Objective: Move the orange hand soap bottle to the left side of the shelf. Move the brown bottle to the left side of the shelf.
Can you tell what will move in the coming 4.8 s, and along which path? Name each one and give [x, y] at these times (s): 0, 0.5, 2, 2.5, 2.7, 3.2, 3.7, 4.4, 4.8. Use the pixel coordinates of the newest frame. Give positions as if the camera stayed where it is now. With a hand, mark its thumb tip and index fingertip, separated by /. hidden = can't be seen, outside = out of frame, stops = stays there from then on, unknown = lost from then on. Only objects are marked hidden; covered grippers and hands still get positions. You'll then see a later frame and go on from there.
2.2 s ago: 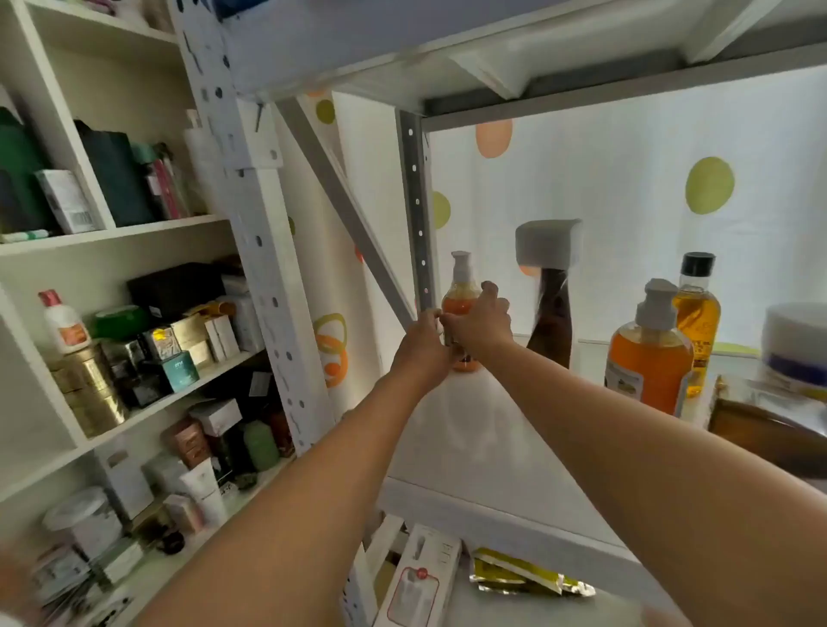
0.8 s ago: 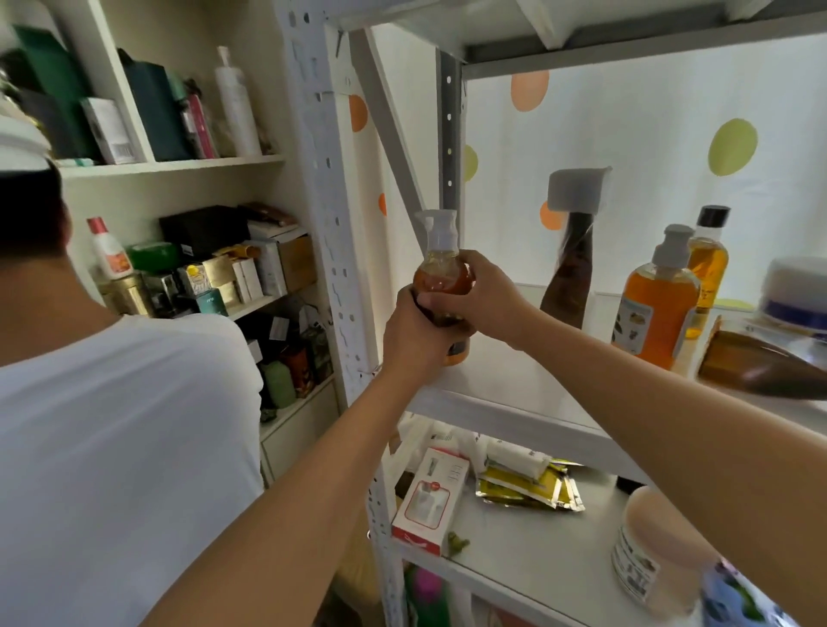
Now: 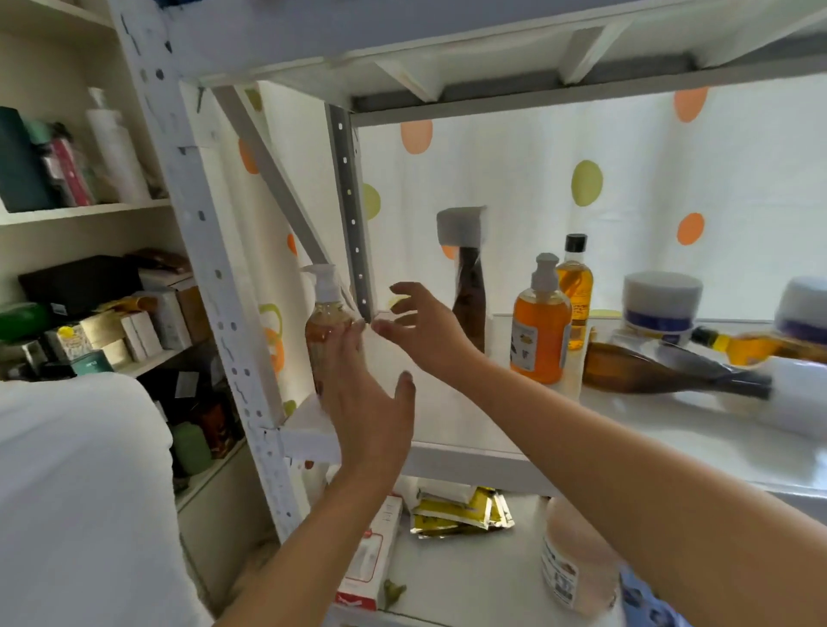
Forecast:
orange hand soap pump bottle: [540, 328] [540, 328] [396, 330] [395, 344] stops
brown spray bottle with foam-wrapped top: [468, 282] [468, 282] [468, 282] [468, 282] [468, 282] [470, 281] [471, 278] [490, 305] [478, 310]
left hand: [409, 365]/[361, 320] [543, 318]/[506, 268] [432, 365]/[389, 322] [471, 362]/[424, 314] [480, 334]/[442, 292] [497, 322]/[450, 291] [484, 341]/[455, 304] [508, 367]/[474, 341] [500, 373]/[469, 348]
right hand: [371, 322]/[391, 289] [508, 285]/[523, 258] [376, 335]/[397, 315] [412, 326]/[423, 287] [442, 306]/[459, 275] [483, 283]/[507, 265] [462, 329]/[479, 294] [493, 364]/[487, 321] [484, 369]/[477, 326]

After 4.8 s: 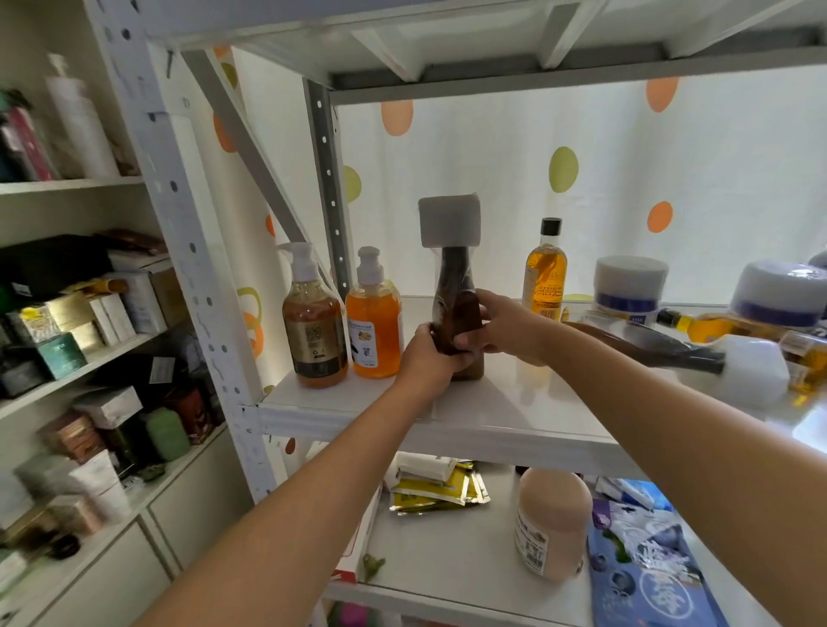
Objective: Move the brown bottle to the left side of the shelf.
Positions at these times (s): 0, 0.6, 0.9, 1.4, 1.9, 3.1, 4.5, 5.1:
brown spray bottle with foam-wrapped top: [678, 353] [678, 353] [678, 353] [678, 353] [668, 353] [596, 210] [565, 232] [550, 265]
left hand: [475, 350]/[446, 327] [477, 351]/[447, 327] [503, 345]/[461, 299] [600, 341]/[597, 292] [670, 358]/[678, 335] [561, 179]/[596, 192] [578, 160]/[585, 179] [578, 251]/[559, 238]
right hand: [459, 346]/[453, 305] [457, 346]/[454, 302] [472, 327]/[474, 291] [625, 299]/[629, 282] [680, 280]/[678, 273] [557, 281]/[579, 240] [552, 321]/[555, 268] [531, 308]/[546, 282]

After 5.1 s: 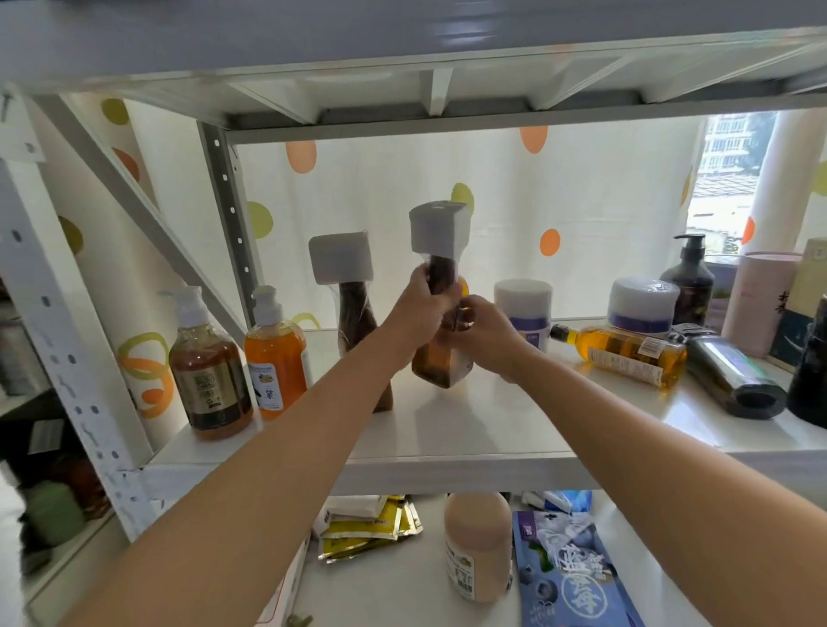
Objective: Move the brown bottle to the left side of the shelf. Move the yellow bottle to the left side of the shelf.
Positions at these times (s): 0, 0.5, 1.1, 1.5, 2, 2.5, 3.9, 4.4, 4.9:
brown spray bottle with foam-wrapped top: [442, 295] [394, 309] stops
yellow bottle with black cap: [450, 303] [450, 303] [450, 303] [450, 303] [452, 306] [476, 320] [443, 351] stops
yellow bottle with black cap: [625, 353] [625, 353] [625, 353] [625, 353] [625, 353] [625, 353] [607, 344] [614, 350] [545, 308]
left hand: [463, 280]/[448, 268] [420, 327]/[405, 316] [458, 316]/[443, 305] [462, 298]/[458, 299] [432, 312]/[434, 297] [505, 344]/[460, 319] [543, 358]/[523, 328] [594, 369]/[569, 346] [550, 358]/[519, 311]
right hand: [429, 336]/[443, 310] [388, 338]/[400, 322] [449, 324]/[456, 310] [455, 300]/[475, 279] [436, 300]/[459, 277] [449, 318]/[470, 278] [593, 336]/[595, 312] [601, 351]/[614, 336] [511, 317]/[531, 289]

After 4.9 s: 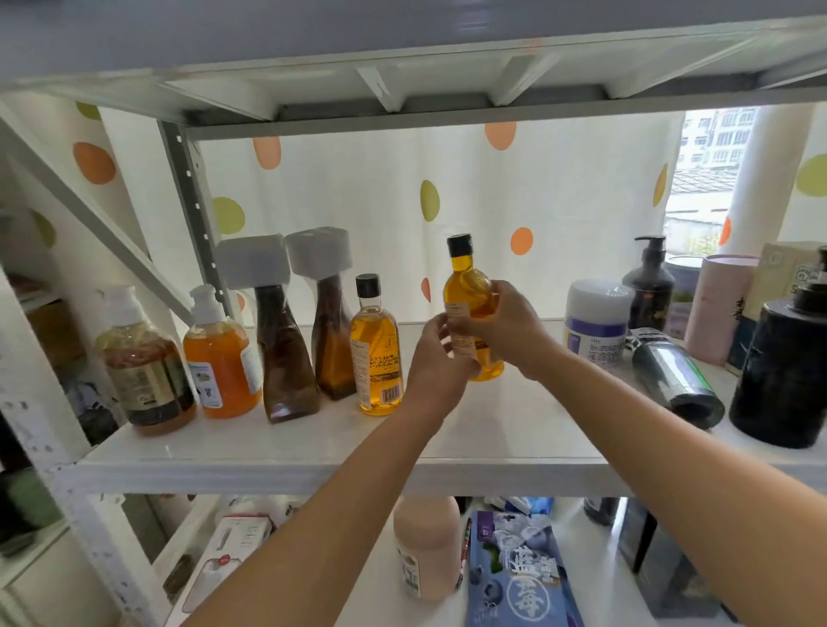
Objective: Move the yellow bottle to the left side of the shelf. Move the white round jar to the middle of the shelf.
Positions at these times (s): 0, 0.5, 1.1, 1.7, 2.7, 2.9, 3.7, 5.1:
yellow bottle with black cap: [473, 313] [408, 329] [401, 337] stops
white round jar with blue band: [478, 315] [478, 315] [478, 315] [480, 319] [486, 346] [487, 352] [489, 362] [489, 362]
white round jar with blue band: [597, 322] [597, 322] [597, 322] [597, 322] [597, 322] [597, 322] [597, 322] [490, 271]
left hand: [481, 363]/[457, 314] [461, 388]/[424, 354] [482, 354]/[467, 317] [461, 303]/[455, 301] [460, 317]/[461, 326] [463, 322]/[462, 330] [593, 249]/[560, 236] [522, 302]/[473, 263]
right hand: [446, 320]/[474, 291] [387, 341]/[412, 312] [450, 311]/[462, 292] [511, 287]/[518, 287] [517, 311]/[503, 313] [517, 317]/[503, 320] [573, 260]/[581, 269] [467, 242]/[489, 211]

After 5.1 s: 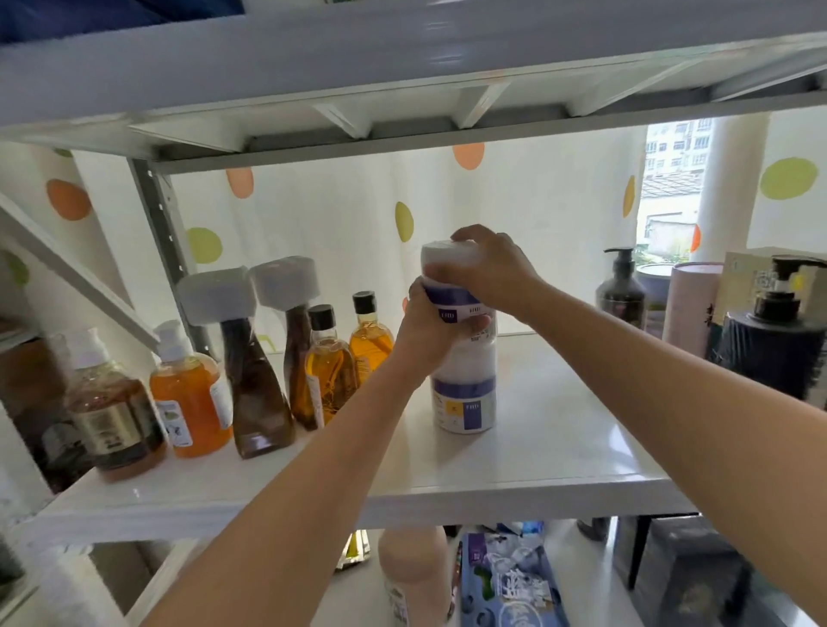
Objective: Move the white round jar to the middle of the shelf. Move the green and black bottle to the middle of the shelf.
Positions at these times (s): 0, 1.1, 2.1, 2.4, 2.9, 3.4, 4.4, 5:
green pump bottle with white label: hidden [660, 398] [646, 354] [646, 357] [642, 356] [651, 356] [670, 359] [668, 359]
black ribbed pump bottle: [768, 346] [768, 346] [768, 346] [768, 346] [762, 371] [727, 364] [740, 370] [723, 361]
left hand: [490, 322]/[441, 285] [606, 388]/[575, 358] [620, 407]/[615, 373] [623, 407]/[612, 371] [645, 403]/[611, 371] [642, 403]/[616, 374] [653, 406]/[629, 375] [655, 408]/[631, 376]
right hand: [431, 266]/[453, 233] [614, 361]/[630, 341] [589, 375]/[632, 329] [606, 398]/[631, 353] [736, 415]/[792, 372] [696, 414]/[735, 355] [703, 426]/[754, 347] [693, 405]/[729, 353]

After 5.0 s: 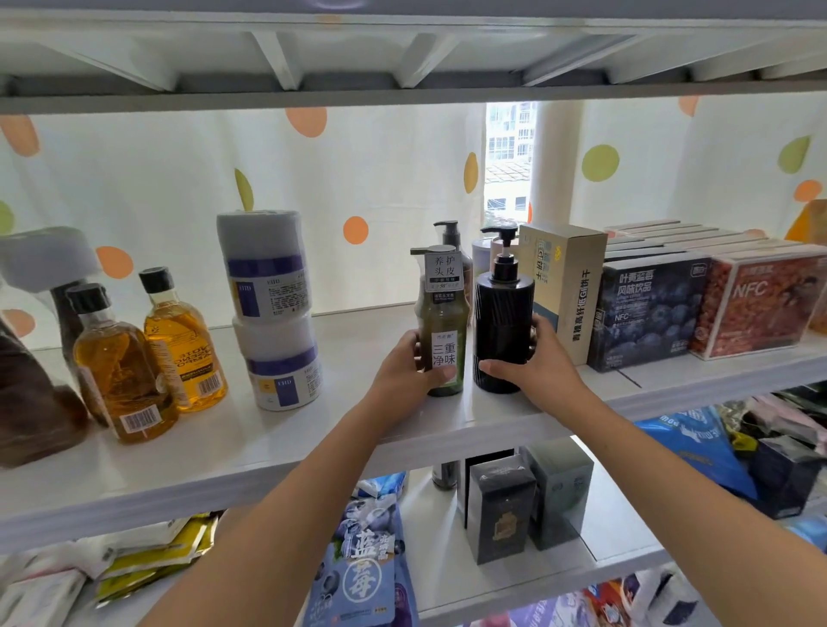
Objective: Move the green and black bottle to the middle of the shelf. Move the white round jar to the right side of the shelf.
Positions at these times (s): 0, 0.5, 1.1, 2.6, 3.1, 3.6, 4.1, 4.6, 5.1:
green pump bottle with white label: [443, 323] [452, 322] [459, 325] [385, 327] [441, 324] [453, 322] stops
black ribbed pump bottle: [503, 322] [515, 324] [516, 323] [397, 285] stops
dark brown round-shouldered pump bottle: [457, 269] [457, 269] [457, 269] [452, 279] [511, 308] [515, 319] stops
left hand: [453, 368]/[439, 341] [462, 367]/[448, 341] [469, 371]/[456, 343] [399, 369]/[384, 334] [452, 369]/[437, 339] [466, 369]/[448, 341] [475, 377]/[456, 345] [392, 370]/[375, 335] [263, 285]/[193, 250]
right hand: [480, 363]/[516, 315] [501, 368]/[520, 319] [503, 369]/[522, 318] [430, 301]/[470, 279] [480, 336]/[523, 307] [491, 363]/[536, 308] [493, 366]/[534, 318] [407, 393]/[411, 362] [244, 278]/[301, 233]

